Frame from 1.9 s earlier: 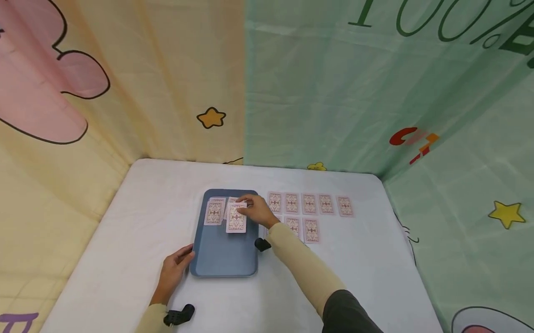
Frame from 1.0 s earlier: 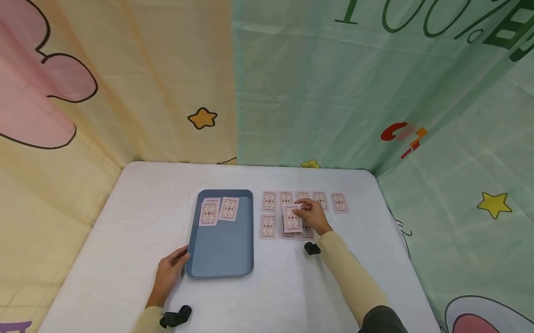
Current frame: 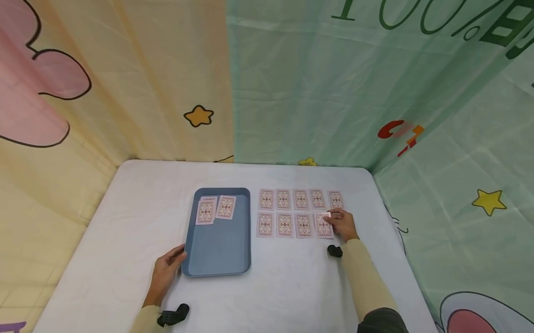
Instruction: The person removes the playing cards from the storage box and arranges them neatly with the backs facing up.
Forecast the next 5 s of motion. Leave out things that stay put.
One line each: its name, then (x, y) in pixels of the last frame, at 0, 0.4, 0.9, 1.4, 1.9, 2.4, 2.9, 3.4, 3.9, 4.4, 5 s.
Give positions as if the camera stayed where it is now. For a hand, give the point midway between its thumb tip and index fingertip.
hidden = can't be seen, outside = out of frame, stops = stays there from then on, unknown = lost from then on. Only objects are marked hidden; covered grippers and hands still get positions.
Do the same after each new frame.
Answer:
pink-backed playing card: (205, 212) (205, 212) (205, 212) (205, 212) (205, 212) (205, 212) (205, 213) (204, 215) (204, 218) (202, 219) (232, 214)
right hand: (325, 216) (324, 217) (321, 208) (258, 192) (211, 203) (207, 207) (204, 210) (203, 211) (201, 212) (198, 210) (228, 202)

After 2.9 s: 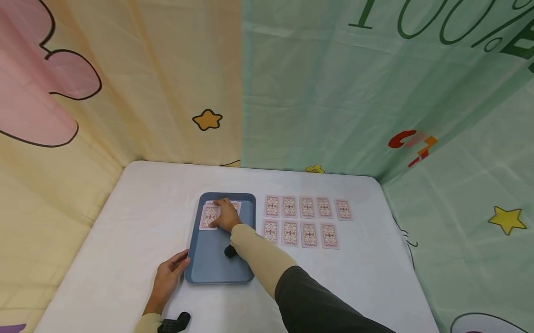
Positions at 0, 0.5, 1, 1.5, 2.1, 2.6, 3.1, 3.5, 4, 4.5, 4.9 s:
pink-backed playing card: (209, 217) (209, 220) (209, 223) (207, 224) (238, 220) (288, 222) (327, 227) (349, 232) stops
right hand: (209, 214) (208, 215) (206, 216) (203, 215) (233, 207) (286, 209) (328, 215) (349, 220) (348, 225) (349, 224) (327, 213)

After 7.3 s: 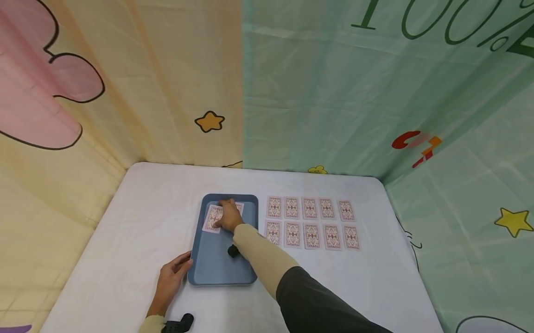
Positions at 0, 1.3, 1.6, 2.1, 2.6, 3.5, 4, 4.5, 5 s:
pink-backed playing card: (214, 219) (229, 227) (247, 232) (272, 252) (276, 266) (273, 270) stops
pink-backed playing card: (239, 208) (239, 208) (239, 208) (239, 208) (239, 208) (239, 208) (239, 208) (233, 217) (232, 217)
right hand: (212, 215) (227, 215) (244, 220) (272, 238) (274, 254) (271, 248) (237, 212) (230, 207) (229, 211)

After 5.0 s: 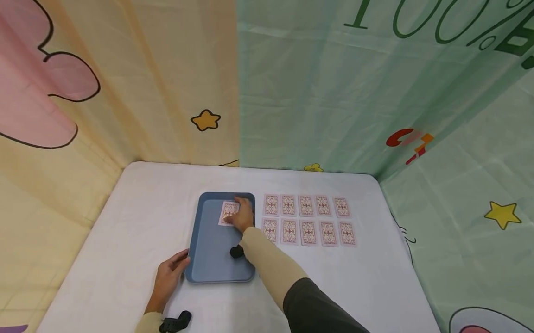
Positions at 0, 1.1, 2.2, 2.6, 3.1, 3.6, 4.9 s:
pink-backed playing card: (229, 214) (225, 221) (245, 227) (271, 243) (293, 259) stops
right hand: (227, 209) (223, 215) (243, 214) (267, 230) (290, 247) (290, 252) (293, 244)

